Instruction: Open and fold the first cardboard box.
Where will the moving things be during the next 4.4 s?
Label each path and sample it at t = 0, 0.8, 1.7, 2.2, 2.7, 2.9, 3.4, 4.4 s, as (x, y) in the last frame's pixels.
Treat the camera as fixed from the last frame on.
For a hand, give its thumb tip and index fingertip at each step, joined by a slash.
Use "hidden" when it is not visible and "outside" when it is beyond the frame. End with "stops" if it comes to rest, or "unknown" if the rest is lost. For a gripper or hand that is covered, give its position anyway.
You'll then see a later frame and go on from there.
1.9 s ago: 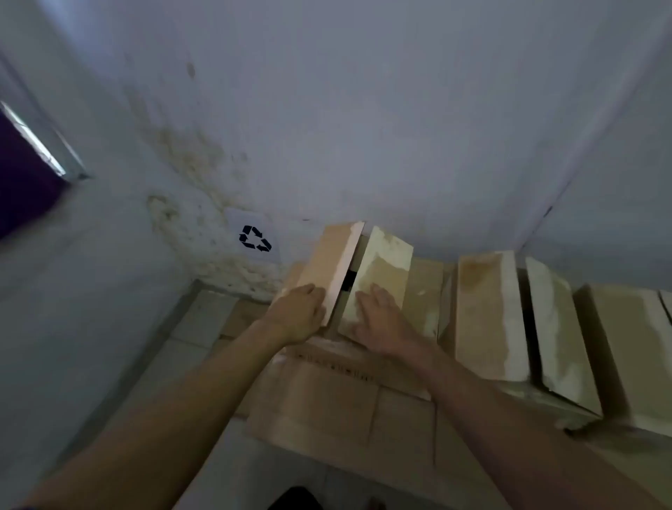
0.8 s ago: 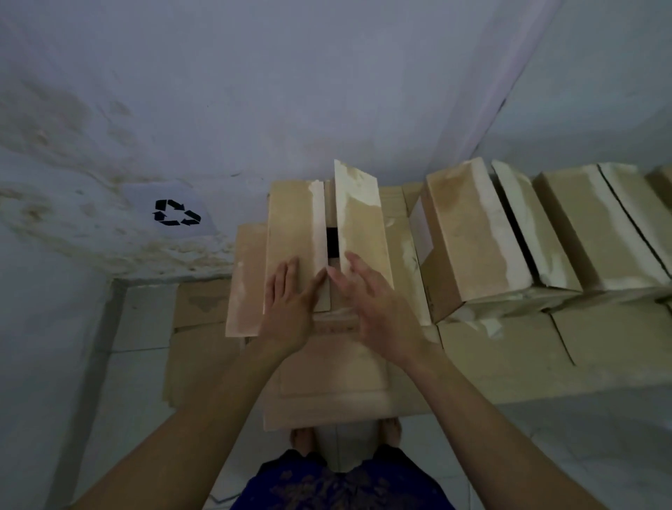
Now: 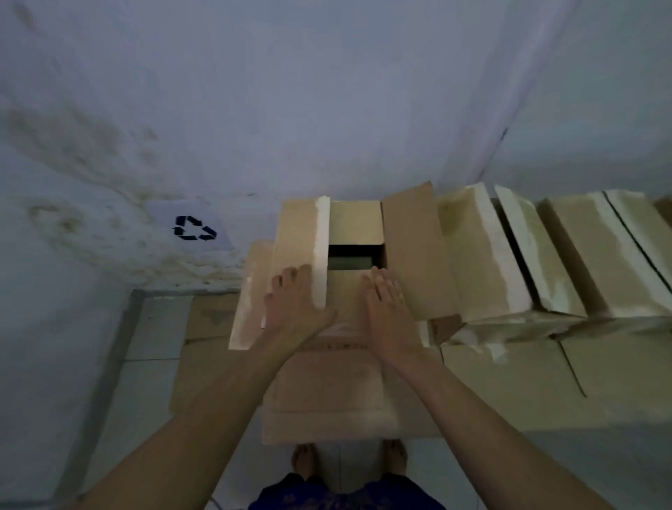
brown cardboard box with white label: (344, 273) (317, 278) (322, 281) (322, 269) (329, 280) (326, 273) (327, 272) (315, 280)
left hand: (331, 307)/(309, 273) (268, 286)/(252, 278) (276, 246)/(260, 204) (279, 246)/(262, 214) (281, 246)/(263, 214) (282, 247)/(261, 211) (365, 290)/(356, 266) (379, 311)/(359, 282)
right hand: (379, 316)/(372, 268) (284, 299)/(304, 310) (316, 245)/(302, 207) (316, 181)/(320, 149) (321, 221)/(321, 194) (344, 221)/(354, 192) (401, 283)/(407, 269) (389, 293)/(395, 302)

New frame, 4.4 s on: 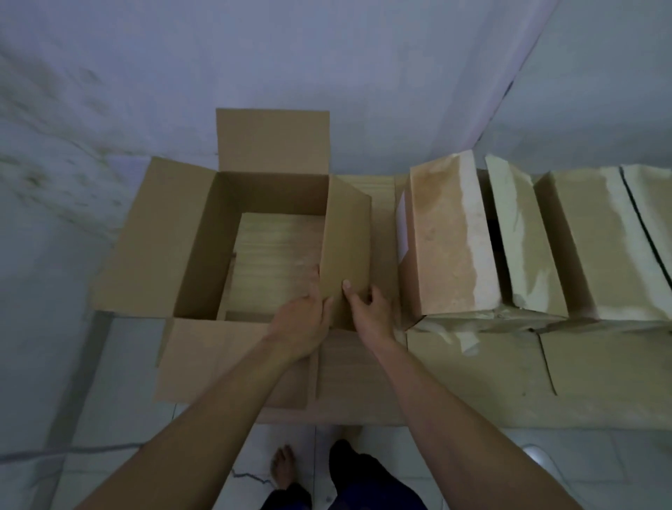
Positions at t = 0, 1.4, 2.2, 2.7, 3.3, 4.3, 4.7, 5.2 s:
brown cardboard box with white label: (262, 258) (252, 302) (255, 301) (266, 277) (278, 270) (250, 278) (175, 294) (64, 312)
left hand: (331, 296)/(313, 262) (201, 285)/(219, 271) (134, 283)/(118, 259) (155, 266)/(135, 246) (203, 272)/(191, 255) (168, 266)/(144, 241) (61, 291)/(14, 261) outside
right hand: (344, 276)/(358, 284) (215, 298)/(269, 240) (252, 313)/(266, 257) (266, 287)/(271, 243) (294, 287)/(292, 267) (306, 274)/(334, 232) (245, 290)/(279, 237) (153, 297)/(175, 235)

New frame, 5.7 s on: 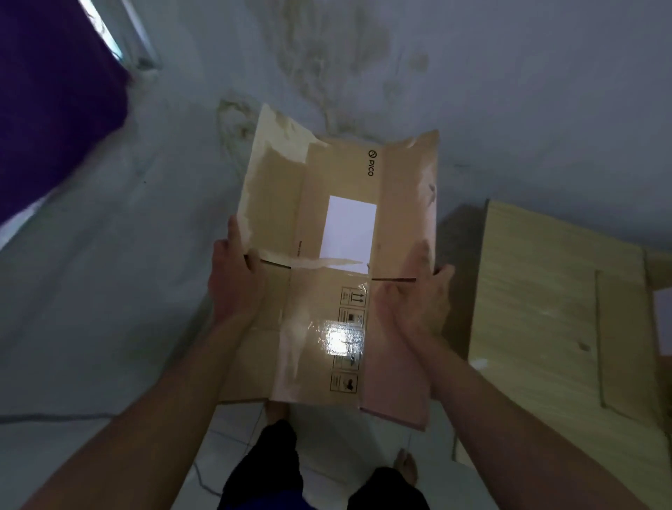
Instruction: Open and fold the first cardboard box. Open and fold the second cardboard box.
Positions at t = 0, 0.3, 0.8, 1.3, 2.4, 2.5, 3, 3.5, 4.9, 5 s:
brown cardboard box with white label: (330, 271) (306, 268) (314, 290) (316, 296) (321, 298) stops
left hand: (248, 249)/(226, 216) (251, 248)/(236, 223) (280, 272)/(273, 257) (284, 288)/(278, 273) (291, 290)/(283, 282) (292, 295)/(280, 283) (293, 302)/(291, 293) (307, 320)/(306, 307) outside outside
right hand: (393, 281)/(423, 242) (356, 279)/(380, 251) (344, 300)/(361, 286) (341, 310)/(355, 296) (334, 314)/(362, 305) (333, 312)/(360, 301) (309, 317)/(327, 307) (328, 338)/(346, 320) outside outside

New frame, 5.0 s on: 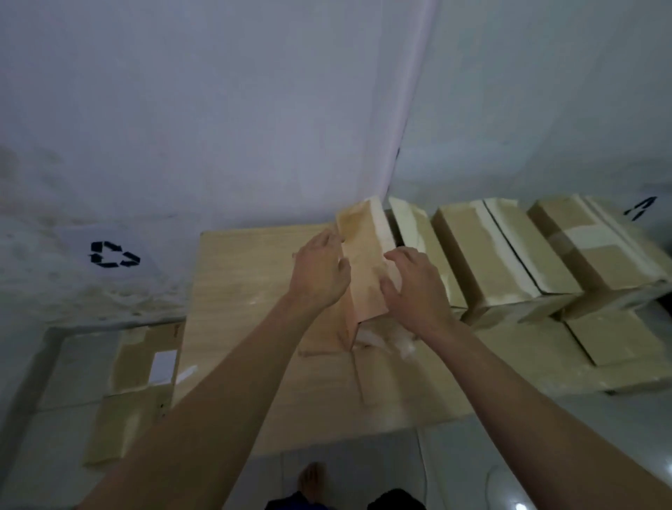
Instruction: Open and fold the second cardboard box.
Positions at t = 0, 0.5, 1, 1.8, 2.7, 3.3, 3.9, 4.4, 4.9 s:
brown cardboard box with dark stain: (391, 273) (415, 271) (406, 283) (370, 288) (380, 286) (369, 278) (369, 289) (367, 287) (359, 278)
left hand: (344, 264)/(339, 245) (396, 253)/(384, 234) (390, 308)/(376, 285) (355, 315)/(344, 290) (375, 310)/(354, 296) (303, 295)/(301, 278) (316, 305)/(298, 305) (315, 281)/(293, 266) (321, 258)/(296, 225)
right hand: (384, 278)/(387, 258) (419, 272)/(426, 239) (413, 313)/(425, 281) (374, 313)/(384, 279) (430, 309)/(427, 304) (373, 298)/(363, 258) (364, 333)/(363, 324) (360, 299)/(356, 273) (353, 240)/(336, 219)

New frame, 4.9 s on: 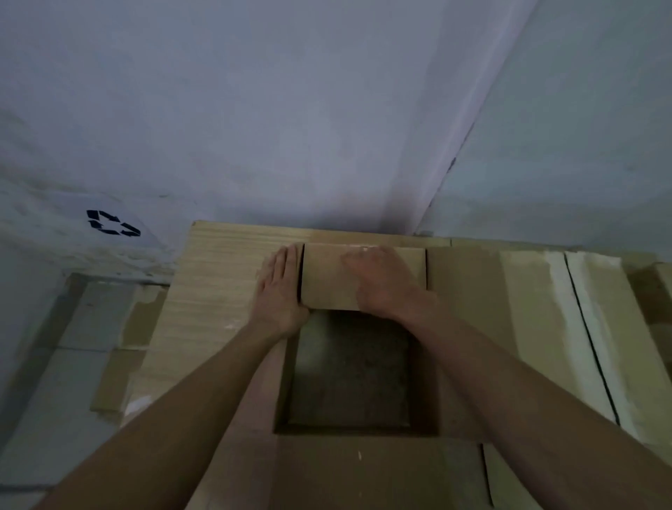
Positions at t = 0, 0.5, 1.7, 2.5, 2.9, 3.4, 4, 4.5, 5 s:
brown cardboard box with dark stain: (357, 342) (356, 343) (360, 346) (324, 374) (196, 376) (265, 413) (295, 409) (291, 374) (294, 326)
left hand: (312, 304)/(291, 248) (304, 307)/(289, 247) (244, 342)/(231, 358) (212, 380)/(201, 383) (37, 357)/(30, 338) (214, 408)/(198, 339) (226, 387)/(237, 396) (196, 388)/(127, 356) (214, 321)/(164, 293)
right hand: (358, 292)/(342, 254) (355, 284)/(345, 259) (266, 365)/(292, 318) (264, 382)/(289, 337) (214, 330)/(254, 268) (327, 371)/(334, 340) (393, 380)/(434, 330) (300, 398)/(304, 349) (304, 343)/(303, 296)

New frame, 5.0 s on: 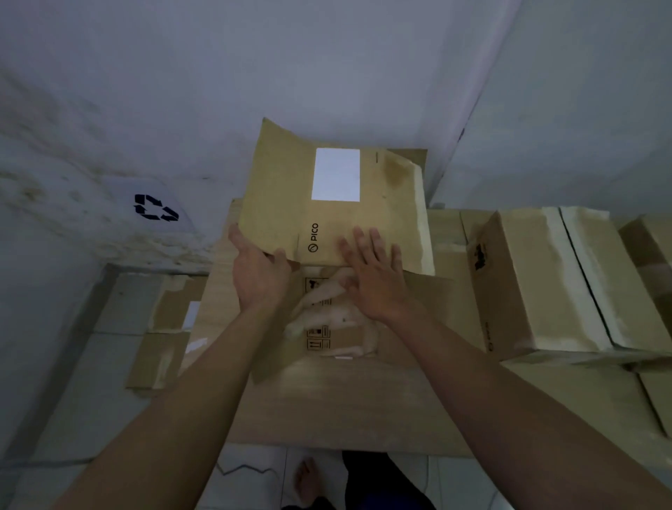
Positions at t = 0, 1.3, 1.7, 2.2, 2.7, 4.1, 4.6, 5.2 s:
brown cardboard box with dark stain: (338, 258) (328, 295) (328, 300) (313, 322) (277, 312) outside (4, 302) (145, 332)
left hand: (275, 251)/(236, 226) (285, 299)/(250, 279) (284, 305)/(249, 269) (268, 325)/(228, 297) (222, 307)/(169, 279) outside outside (111, 331)/(105, 314)
right hand: (345, 276)/(344, 234) (351, 308)/(389, 277) (358, 313)/(394, 279) (347, 330)/(397, 288) (309, 315)/(364, 264) outside/(49, 265) (51, 292)/(91, 262) (176, 333)/(192, 318)

